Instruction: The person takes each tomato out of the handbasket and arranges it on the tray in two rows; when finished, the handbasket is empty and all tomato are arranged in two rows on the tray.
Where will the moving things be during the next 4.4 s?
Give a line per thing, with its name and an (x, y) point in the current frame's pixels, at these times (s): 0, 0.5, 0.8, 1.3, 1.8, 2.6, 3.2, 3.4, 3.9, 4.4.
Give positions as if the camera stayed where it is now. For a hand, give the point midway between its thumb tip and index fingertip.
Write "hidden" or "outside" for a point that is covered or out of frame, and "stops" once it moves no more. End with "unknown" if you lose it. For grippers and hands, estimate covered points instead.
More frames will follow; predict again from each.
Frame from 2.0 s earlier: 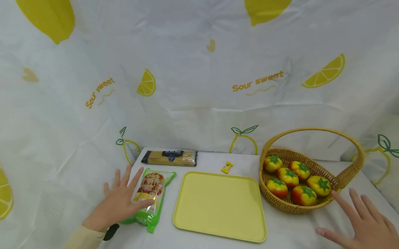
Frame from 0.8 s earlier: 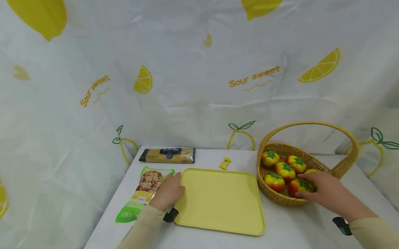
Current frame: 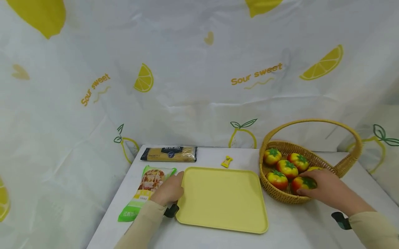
yellow-red tomato: (303, 185) (303, 178) (289, 174) (251, 174) (216, 176) (200, 180) stops
right hand: (305, 185) (304, 177) (290, 173) (249, 172) (215, 175) (199, 179) (197, 179) (198, 179) (202, 175) (263, 176)

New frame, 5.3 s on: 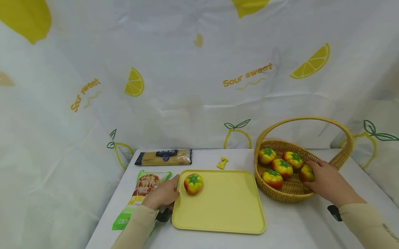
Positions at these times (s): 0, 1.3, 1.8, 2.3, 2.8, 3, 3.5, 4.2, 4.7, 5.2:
yellow-red tomato: (308, 173) (296, 169) (260, 170) (229, 176) (221, 181) (220, 182) (218, 183) (218, 183) (215, 183) (214, 183)
right hand: (313, 174) (295, 168) (258, 169) (229, 174) (220, 179) stops

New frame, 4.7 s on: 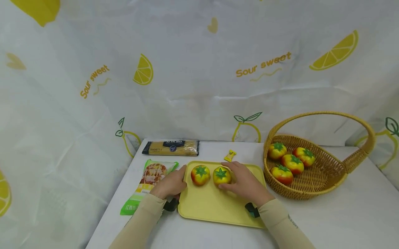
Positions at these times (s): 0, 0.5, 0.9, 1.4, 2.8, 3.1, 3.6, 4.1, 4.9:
yellow-red tomato: (282, 175) (282, 175) (282, 175) (282, 175) (284, 171) (282, 167) (261, 170) (247, 178) (246, 178)
right hand: (225, 175) (225, 175) (228, 172) (269, 167) (287, 169) (286, 166) (267, 169) (253, 178) (252, 178)

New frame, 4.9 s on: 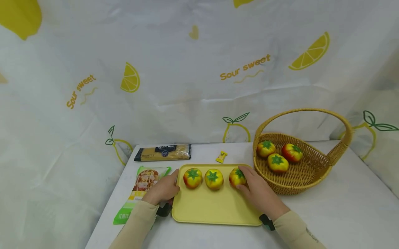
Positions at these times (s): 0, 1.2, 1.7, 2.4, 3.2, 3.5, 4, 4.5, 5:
yellow-red tomato: (292, 153) (292, 153) (292, 153) (292, 152) (295, 153) (301, 156) (284, 163) (238, 177) (205, 190)
right hand: (244, 177) (268, 169) (306, 159) (298, 153) (300, 153) (303, 156) (286, 162) (239, 176) (204, 191)

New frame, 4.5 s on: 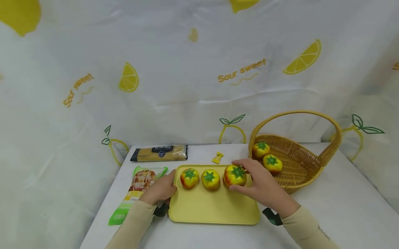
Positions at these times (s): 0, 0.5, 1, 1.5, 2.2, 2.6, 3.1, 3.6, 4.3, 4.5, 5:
yellow-red tomato: (235, 176) (203, 189) (190, 200) (189, 200) (189, 202) stops
right hand: (236, 176) (202, 190) (188, 201) (188, 202) (189, 203) (199, 194) (255, 168) (275, 162) stops

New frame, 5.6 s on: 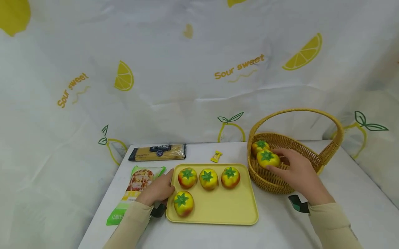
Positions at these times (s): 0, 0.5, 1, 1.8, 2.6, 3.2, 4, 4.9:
yellow-red tomato: (268, 159) (247, 167) (225, 185) (212, 200) (212, 200) stops
right hand: (274, 160) (253, 168) (230, 186) (216, 200) (217, 201) (216, 202) (220, 198) (265, 152)

